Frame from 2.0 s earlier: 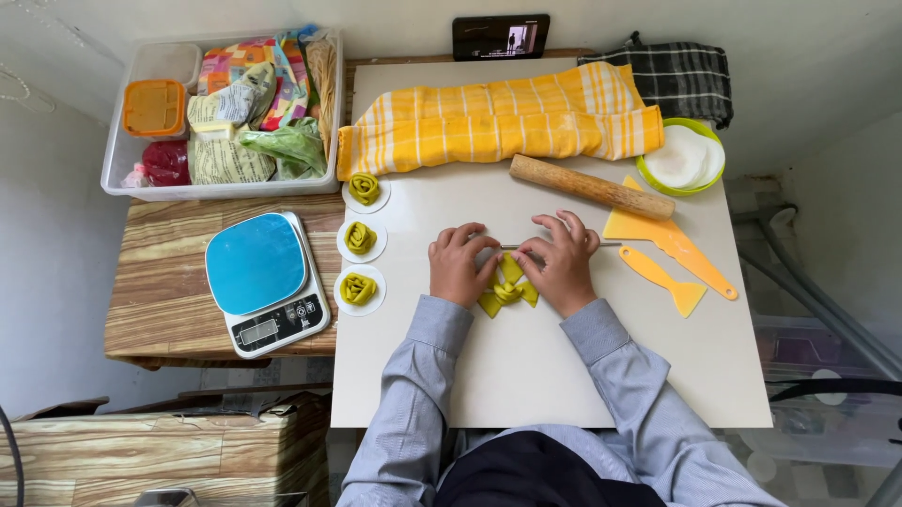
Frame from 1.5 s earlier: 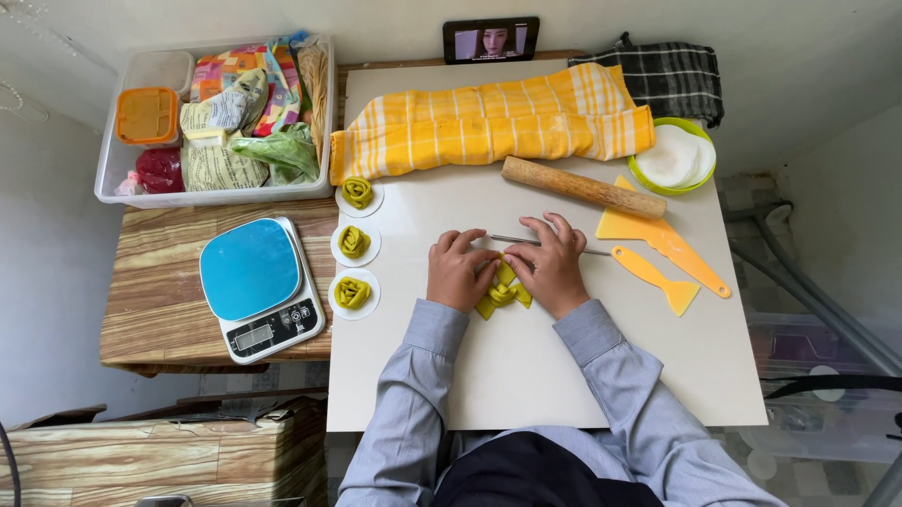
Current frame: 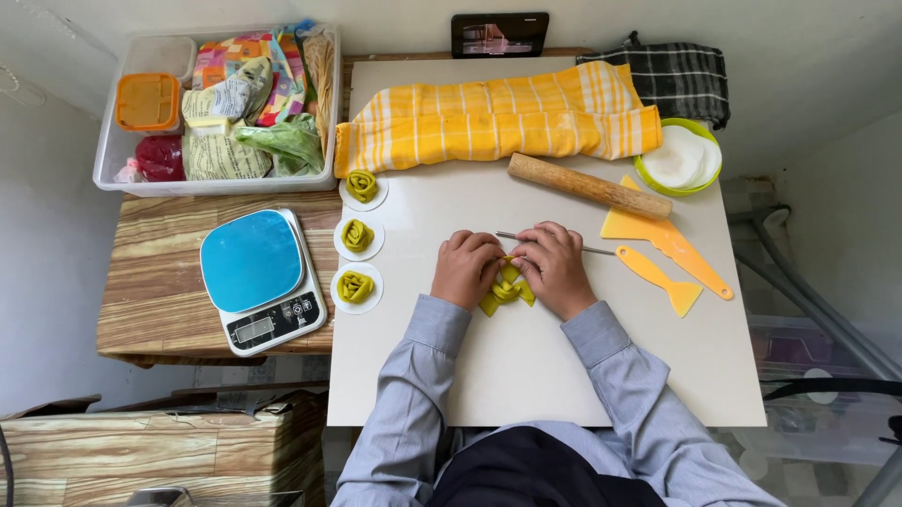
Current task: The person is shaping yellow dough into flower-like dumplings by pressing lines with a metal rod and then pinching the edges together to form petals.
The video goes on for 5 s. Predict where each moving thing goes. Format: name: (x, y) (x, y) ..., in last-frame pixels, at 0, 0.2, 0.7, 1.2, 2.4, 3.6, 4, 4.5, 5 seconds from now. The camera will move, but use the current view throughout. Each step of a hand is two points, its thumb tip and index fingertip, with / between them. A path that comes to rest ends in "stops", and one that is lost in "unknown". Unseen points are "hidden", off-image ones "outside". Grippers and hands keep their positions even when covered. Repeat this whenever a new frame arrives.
left hand: (500, 261)/(499, 258) (500, 261)/(500, 259) (500, 262)/(501, 258) (496, 264)/(498, 262) (492, 267)/(497, 264) (487, 278)/(494, 267) (487, 282)/(494, 269) (488, 286)/(495, 269) (495, 283)/(497, 265)

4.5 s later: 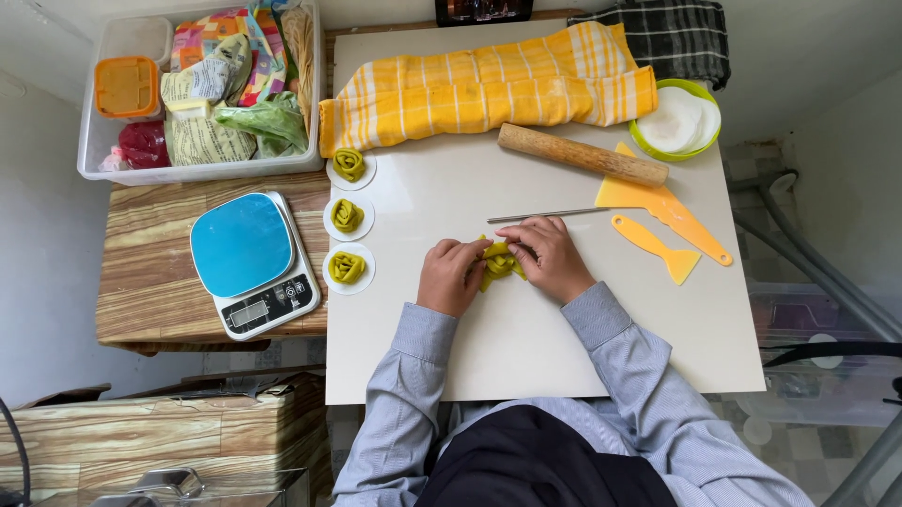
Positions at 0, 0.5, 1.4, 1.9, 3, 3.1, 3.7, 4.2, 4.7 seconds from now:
right hand: (509, 245)/(499, 234) (508, 247)/(500, 234) (511, 245)/(500, 230) (515, 243)/(507, 230) (516, 245)/(504, 231) (516, 246)/(504, 231) (519, 248)/(507, 237) (520, 248)/(507, 239) (525, 236)/(518, 227)

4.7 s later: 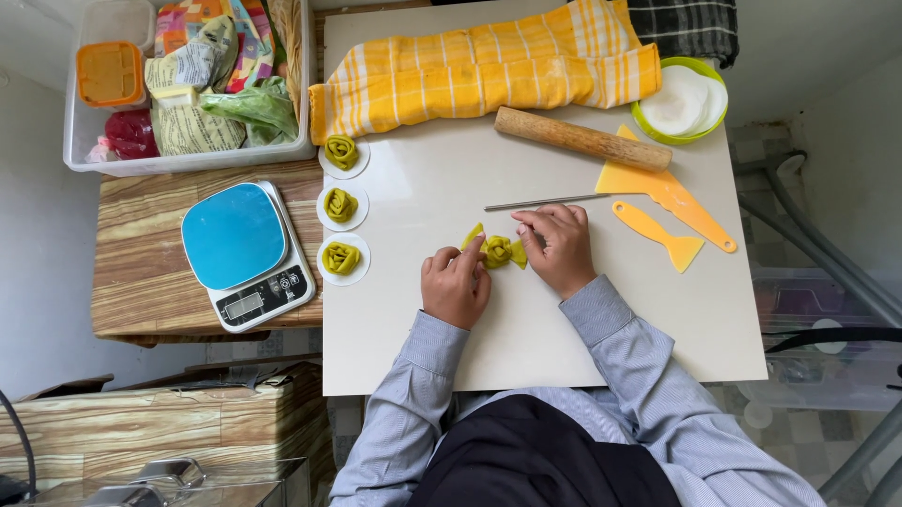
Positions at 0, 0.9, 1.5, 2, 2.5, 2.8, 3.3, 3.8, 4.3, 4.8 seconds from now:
left hand: (479, 265)/(482, 236) (472, 268)/(469, 248) (478, 272)/(478, 260) (486, 282)/(481, 259) (487, 283)/(484, 260) (487, 282)/(484, 261) (486, 282)/(487, 265) (489, 286)/(490, 272) (493, 287)/(490, 278) (466, 267)/(453, 249)

